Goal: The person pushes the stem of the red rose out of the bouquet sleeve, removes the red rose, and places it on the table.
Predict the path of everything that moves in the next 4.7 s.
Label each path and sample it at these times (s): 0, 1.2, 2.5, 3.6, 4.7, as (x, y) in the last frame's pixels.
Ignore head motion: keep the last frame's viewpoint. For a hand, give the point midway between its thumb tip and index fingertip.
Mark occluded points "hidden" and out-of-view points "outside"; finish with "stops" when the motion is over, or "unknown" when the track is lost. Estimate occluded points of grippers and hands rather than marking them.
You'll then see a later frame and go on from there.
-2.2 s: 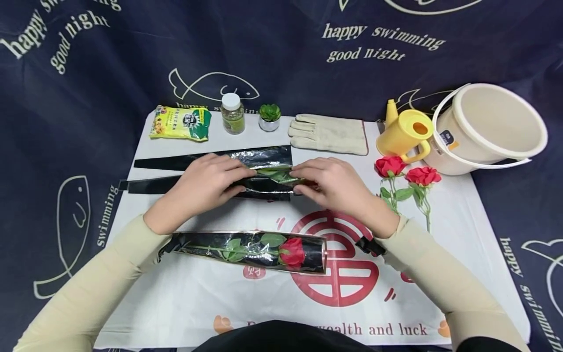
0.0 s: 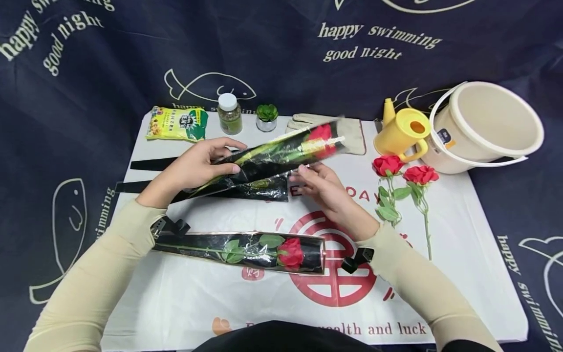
red rose with stem: (278, 159) (303, 158) (334, 153) (345, 159) (362, 152)
black bouquet sleeve with yellow print: (253, 166) (270, 168) (290, 161) (282, 167) (294, 163)
left hand: (249, 159) (257, 174) (259, 168) (271, 168) (272, 169)
right hand: (304, 165) (299, 161) (319, 153) (296, 161) (316, 155)

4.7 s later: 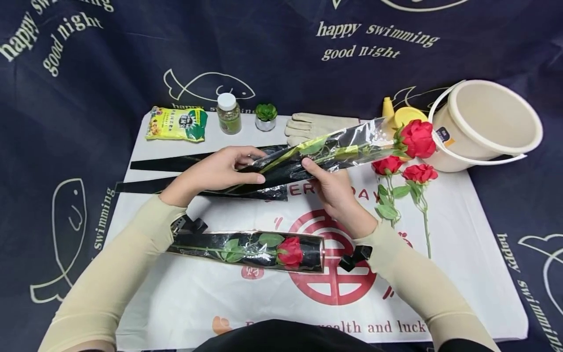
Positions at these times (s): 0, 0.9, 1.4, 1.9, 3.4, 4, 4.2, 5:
red rose with stem: (361, 151) (349, 151) (352, 153) (359, 151) (317, 135) (318, 141) (320, 145) (344, 152)
black bouquet sleeve with yellow print: (293, 162) (278, 160) (275, 167) (279, 161) (248, 159) (250, 162) (250, 162) (237, 174)
left hand: (271, 168) (265, 168) (272, 169) (260, 169) (244, 169) (244, 173) (247, 172) (228, 180)
right hand: (315, 153) (321, 153) (306, 158) (317, 155) (352, 139) (353, 140) (353, 142) (373, 138)

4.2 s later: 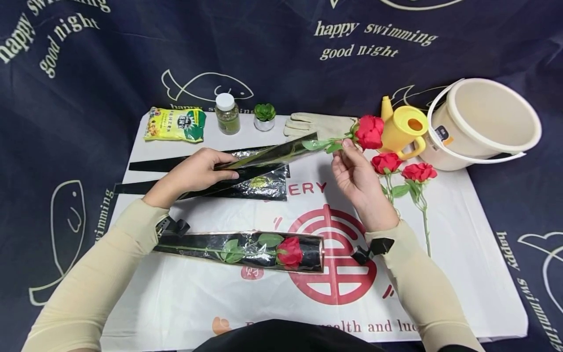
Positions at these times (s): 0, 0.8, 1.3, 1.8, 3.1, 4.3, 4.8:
red rose with stem: (318, 145) (343, 151) (377, 155) (378, 191) (359, 212) (354, 214) (354, 214)
black bouquet sleeve with yellow print: (248, 162) (236, 173) (221, 190) (216, 195) (213, 199) (207, 207) (207, 207)
red rose with stem: (239, 253) (239, 253) (239, 253) (239, 253) (239, 253) (239, 241) (243, 208)
black bouquet sleeve with gold border: (243, 249) (243, 249) (243, 249) (243, 249) (243, 249) (241, 239) (240, 206)
left hand: (245, 173) (227, 181) (224, 194) (226, 199) (235, 203) (233, 242) (237, 212)
right hand: (351, 141) (372, 138) (406, 135) (392, 160) (368, 171) (283, 240) (295, 211)

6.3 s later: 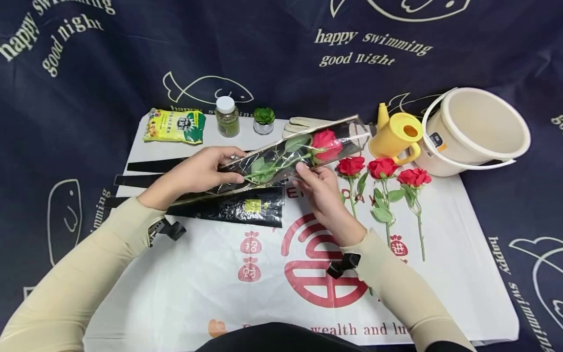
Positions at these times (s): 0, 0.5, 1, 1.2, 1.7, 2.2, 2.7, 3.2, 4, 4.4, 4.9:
red rose with stem: (274, 167) (276, 166) (276, 167) (278, 169) (299, 167) (298, 163) (294, 162) (302, 158) (316, 153) (315, 152) (305, 150)
left hand: (251, 169) (253, 169) (253, 176) (257, 176) (258, 176) (259, 173) (255, 171) (266, 172) (251, 172) (258, 170) (252, 170)
right hand: (303, 164) (304, 156) (299, 159) (290, 165) (307, 161) (310, 158) (318, 153) (302, 158) (313, 155) (314, 156) (328, 148)

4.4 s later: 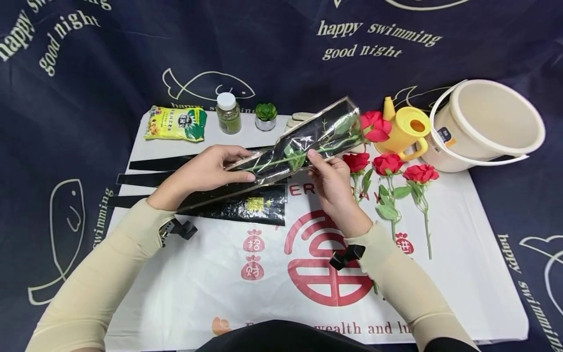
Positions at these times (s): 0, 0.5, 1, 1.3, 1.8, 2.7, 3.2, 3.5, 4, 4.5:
red rose with stem: (318, 150) (307, 147) (306, 150) (307, 148) (309, 148) (328, 140) (325, 146) (327, 145) (319, 143) (314, 150)
black bouquet sleeve with gold border: (275, 161) (267, 160) (267, 162) (266, 165) (266, 165) (266, 158) (266, 161) (268, 157) (264, 156) (259, 165)
left hand: (260, 169) (254, 169) (250, 172) (257, 171) (261, 172) (246, 167) (250, 165) (251, 165) (244, 165) (239, 174)
right hand: (317, 153) (331, 145) (328, 142) (317, 147) (305, 154) (332, 140) (333, 144) (331, 143) (345, 143) (350, 142)

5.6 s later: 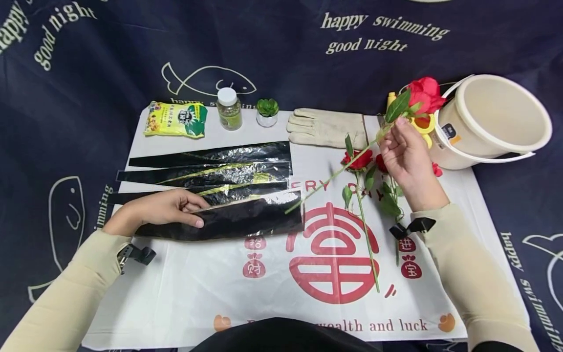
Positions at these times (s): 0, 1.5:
red rose with stem: (369, 146) (337, 215)
right hand: (403, 120) (345, 174)

